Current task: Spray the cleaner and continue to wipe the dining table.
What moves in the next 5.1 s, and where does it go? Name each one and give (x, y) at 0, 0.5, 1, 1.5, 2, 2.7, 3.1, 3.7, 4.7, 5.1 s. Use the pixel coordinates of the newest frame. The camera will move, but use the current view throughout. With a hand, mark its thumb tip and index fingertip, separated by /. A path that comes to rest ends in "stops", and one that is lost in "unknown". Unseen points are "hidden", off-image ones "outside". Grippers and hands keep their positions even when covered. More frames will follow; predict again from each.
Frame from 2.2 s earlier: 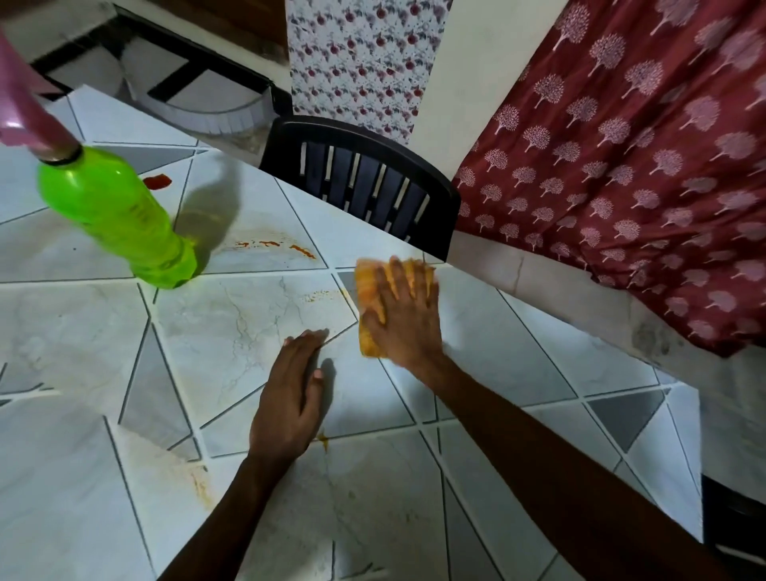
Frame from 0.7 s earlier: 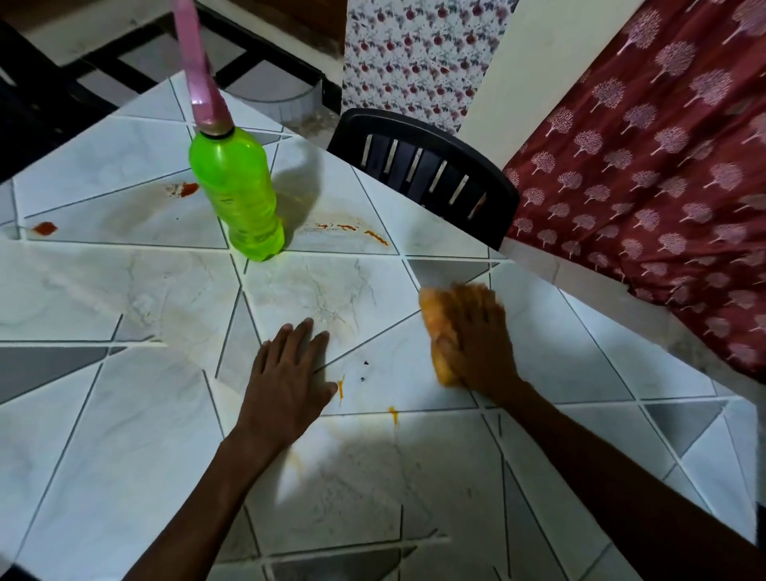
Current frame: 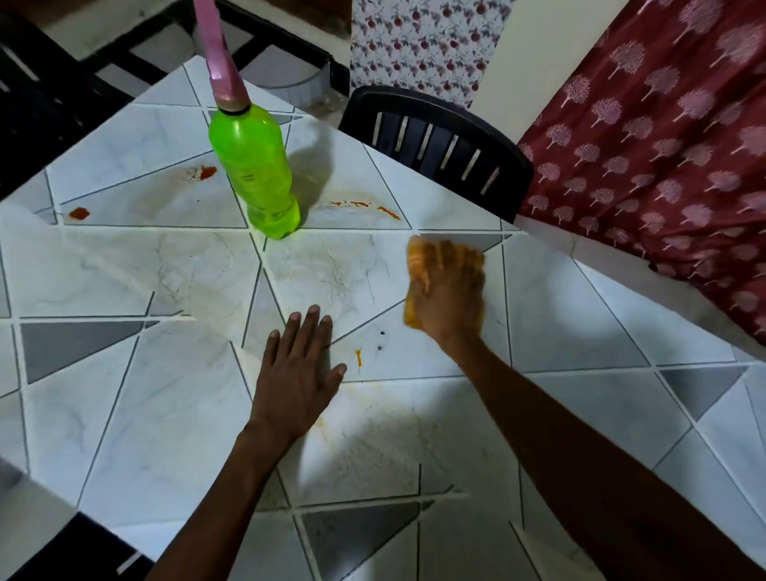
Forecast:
orange cleaning cloth: (444, 283) (485, 333) (568, 390) (616, 432) (707, 487) (748, 477) (702, 419) (722, 401) (695, 568) (663, 432)
left hand: (340, 366)/(323, 320) (368, 384)/(348, 337) (450, 444)/(443, 401) (494, 472)/(501, 427) (618, 529)/(597, 458) (578, 531)/(592, 453) (584, 531)/(599, 452) (595, 531)/(600, 453) (607, 529)/(609, 451) (587, 514)/(575, 444)
right hand: (416, 286)/(429, 248) (459, 332)/(472, 292) (543, 379)/(562, 347) (594, 420)/(612, 388) (683, 467)/(713, 439) (749, 474)/outside (677, 412)/(699, 375) (708, 399)/(710, 365) (667, 560)/(683, 504) (645, 421)/(654, 389)

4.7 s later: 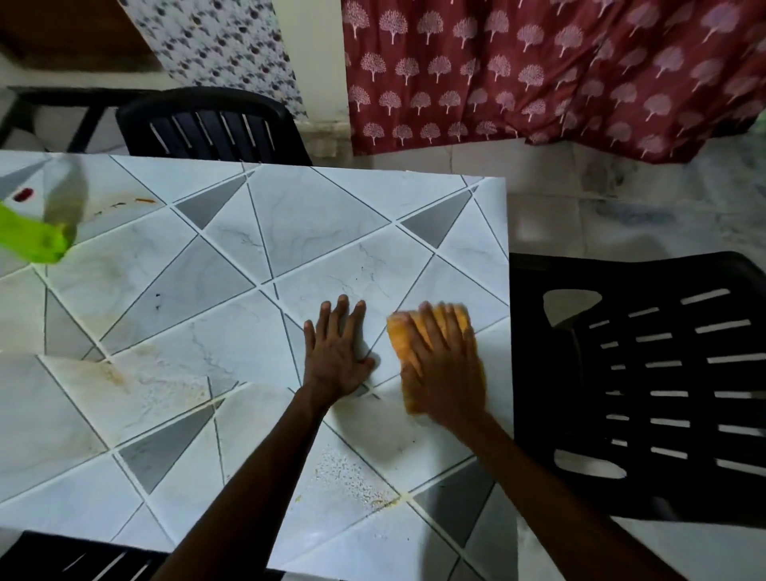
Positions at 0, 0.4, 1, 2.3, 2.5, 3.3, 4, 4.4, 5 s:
orange cleaning cloth: (433, 356) (408, 269) (490, 369) (488, 440) (421, 397) (403, 560) (329, 386) (379, 515) (383, 547)
left hand: (376, 361)/(358, 302) (349, 356)/(332, 309) (352, 376)/(350, 339) (348, 475)/(331, 427) (322, 507)/(305, 453) (319, 515)/(305, 452) (274, 479)/(271, 437) (263, 493)/(267, 438) (229, 470)/(223, 426)
right hand: (410, 360)/(414, 314) (381, 267)/(398, 240) (475, 357)/(492, 331) (461, 437)/(482, 395) (390, 403)/(404, 357) (375, 577)/(372, 515) (302, 393)/(309, 349) (357, 501)/(374, 451) (359, 537)/(368, 486)

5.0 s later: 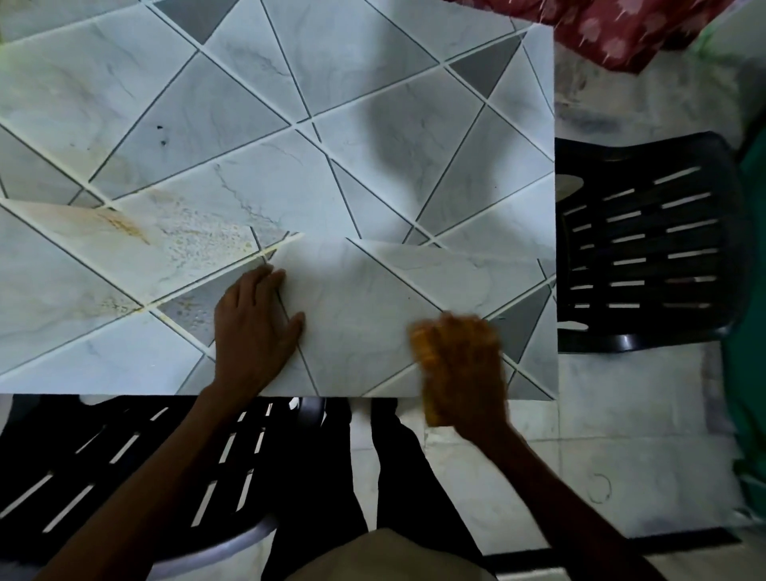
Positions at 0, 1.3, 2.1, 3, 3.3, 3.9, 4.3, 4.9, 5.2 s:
orange cleaning cloth: (454, 369) (386, 376) (309, 336) (291, 241) (167, 261) (267, 332) (118, 276) (180, 358) (53, 351)
left hand: (298, 316)/(279, 277) (237, 368)/(239, 345) (146, 325)/(95, 294) (120, 323)/(104, 326) (71, 345)/(85, 336) (84, 345)/(70, 357) (54, 374)/(52, 346) (0, 372)/outside outside
right hand: (431, 365)/(431, 325) (373, 389)/(354, 352) (295, 347)/(273, 304) (259, 255)/(262, 203) (129, 281)/(114, 225) (242, 358)/(215, 301) (76, 307)/(69, 248) (138, 371)/(141, 312) outside/(1, 306)

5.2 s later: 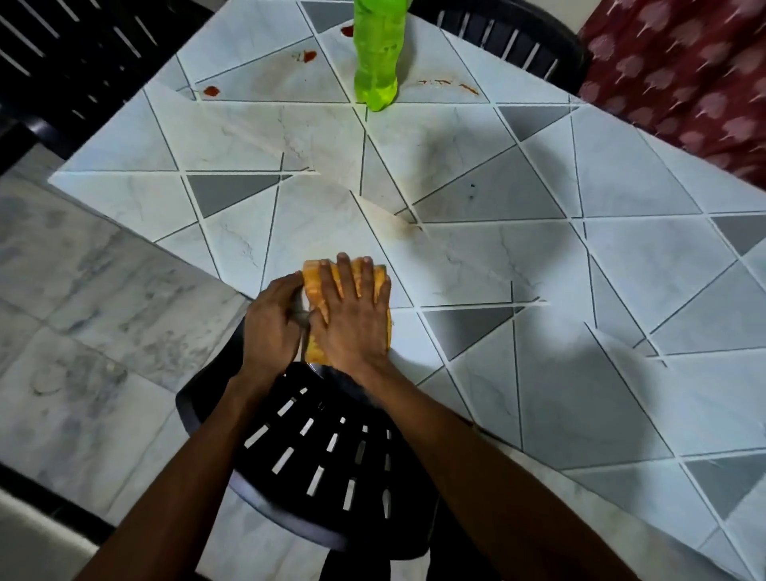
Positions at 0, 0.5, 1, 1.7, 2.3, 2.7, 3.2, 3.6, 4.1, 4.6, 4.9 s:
orange cleaning cloth: (346, 311) (538, 399) (389, 297) (426, 218) (438, 170) (459, 249) (496, 125) (493, 198) (509, 94) (522, 148) (448, 210)
left hand: (295, 312)/(305, 275) (331, 303)/(309, 276) (305, 271)/(314, 252) (377, 231)/(364, 195) (368, 235)/(362, 191) (380, 221)/(366, 191) (409, 206)/(408, 140) (416, 200)/(417, 127) (412, 199)/(421, 123) (413, 203)/(414, 130) (403, 204)/(404, 141)
right hand: (315, 308)/(332, 265) (511, 381)/(542, 356) (364, 297)/(377, 255) (395, 212)/(416, 177) (412, 163)/(433, 135) (433, 251)/(441, 206) (474, 108)/(498, 87) (471, 198)/(480, 156) (488, 81)/(516, 63) (502, 140)/(522, 120) (422, 207)/(434, 169)

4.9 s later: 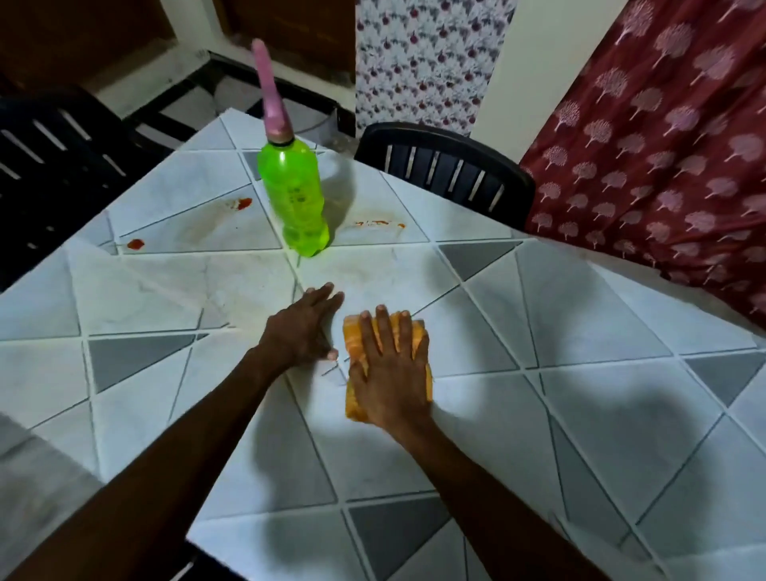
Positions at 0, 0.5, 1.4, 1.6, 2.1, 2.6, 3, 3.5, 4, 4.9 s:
orange cleaning cloth: (387, 365) (344, 396) (305, 543) (388, 540) (324, 550) (217, 504) (285, 473) (285, 411) (335, 492) (395, 560)
left hand: (335, 358)/(338, 289) (184, 466)/(200, 421) (159, 498)/(191, 434) (142, 497)/(186, 442) (124, 478)/(177, 442) (128, 471)/(181, 434) (179, 376)/(190, 359) (226, 338)/(245, 332) (299, 467)/(325, 441) (305, 406)/(312, 407)
right hand: (356, 364)/(370, 318) (301, 396)/(322, 353) (244, 565)/(274, 506) (345, 523)/(386, 492) (274, 535)/(323, 508) (164, 491)/(200, 457) (267, 482)/(264, 446) (248, 401)/(260, 378) (296, 505)/(339, 514) (383, 524)/(386, 513)

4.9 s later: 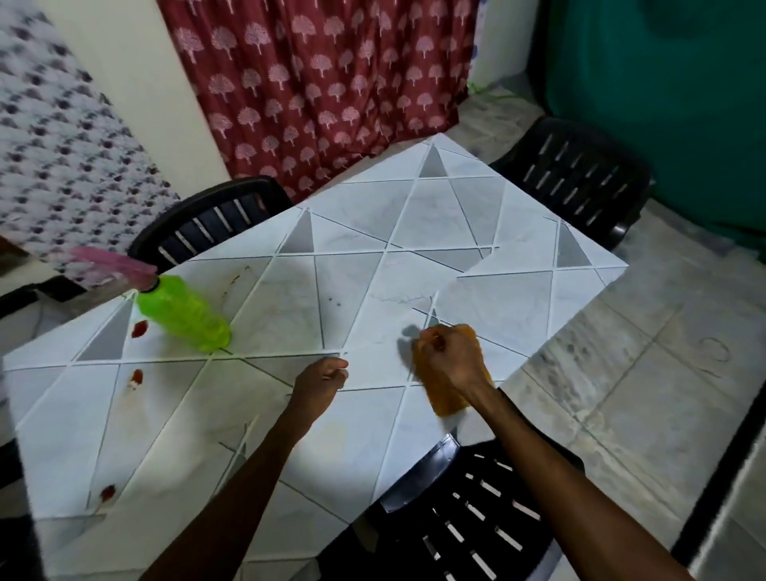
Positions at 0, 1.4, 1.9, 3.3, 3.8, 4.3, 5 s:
green spray bottle with pink nozzle: (178, 309) (173, 314) (206, 363) (159, 481) (234, 484) (330, 472) outside
left hand: (344, 378)/(348, 370) (144, 404)/(119, 383) (154, 412)/(115, 380) (103, 465)/(40, 456) (105, 473)/(58, 463) (195, 474)/(157, 436) outside/(82, 576)
right hand: (427, 347)/(423, 344) (105, 271)/(129, 253) (127, 283)/(140, 289) (67, 420)/(48, 435) (146, 423)/(159, 410) (298, 395)/(296, 366) (150, 556)/(141, 578)

